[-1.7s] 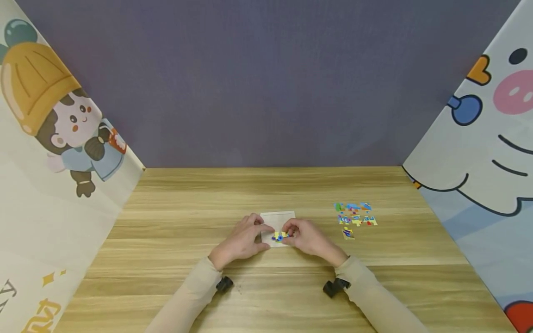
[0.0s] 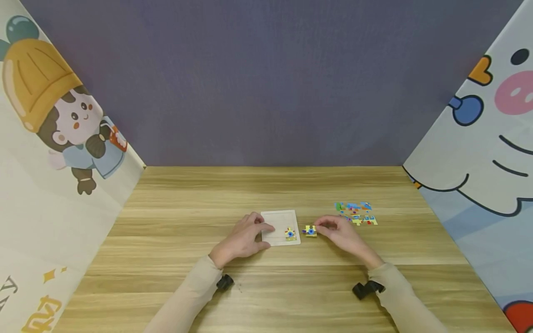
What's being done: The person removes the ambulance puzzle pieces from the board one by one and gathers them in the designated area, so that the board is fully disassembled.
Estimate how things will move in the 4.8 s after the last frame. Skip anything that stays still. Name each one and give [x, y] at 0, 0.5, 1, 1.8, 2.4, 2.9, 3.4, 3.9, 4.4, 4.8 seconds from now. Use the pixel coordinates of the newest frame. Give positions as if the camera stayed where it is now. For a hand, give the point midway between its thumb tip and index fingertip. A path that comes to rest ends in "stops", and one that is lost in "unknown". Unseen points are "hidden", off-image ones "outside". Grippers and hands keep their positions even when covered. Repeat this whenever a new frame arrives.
yellow and blue puzzle piece: [310, 231] [330, 230] [358, 228] [361, 232] stops
right hand: [318, 229] [339, 227] [366, 225] [370, 232] [361, 230] [339, 230] [314, 233] [293, 234] stops

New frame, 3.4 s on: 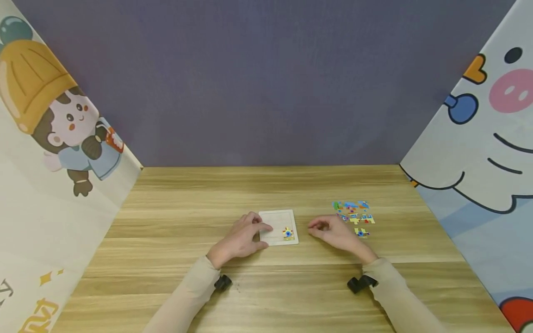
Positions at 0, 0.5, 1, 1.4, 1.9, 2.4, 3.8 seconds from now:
yellow puzzle piece with blue wheel and red spot: [287, 233] [287, 233] [288, 233] [288, 233] [288, 233] [294, 232] [360, 225]
right hand: [312, 232] [291, 234] [289, 235] [289, 236] [291, 233] [300, 230] [368, 223]

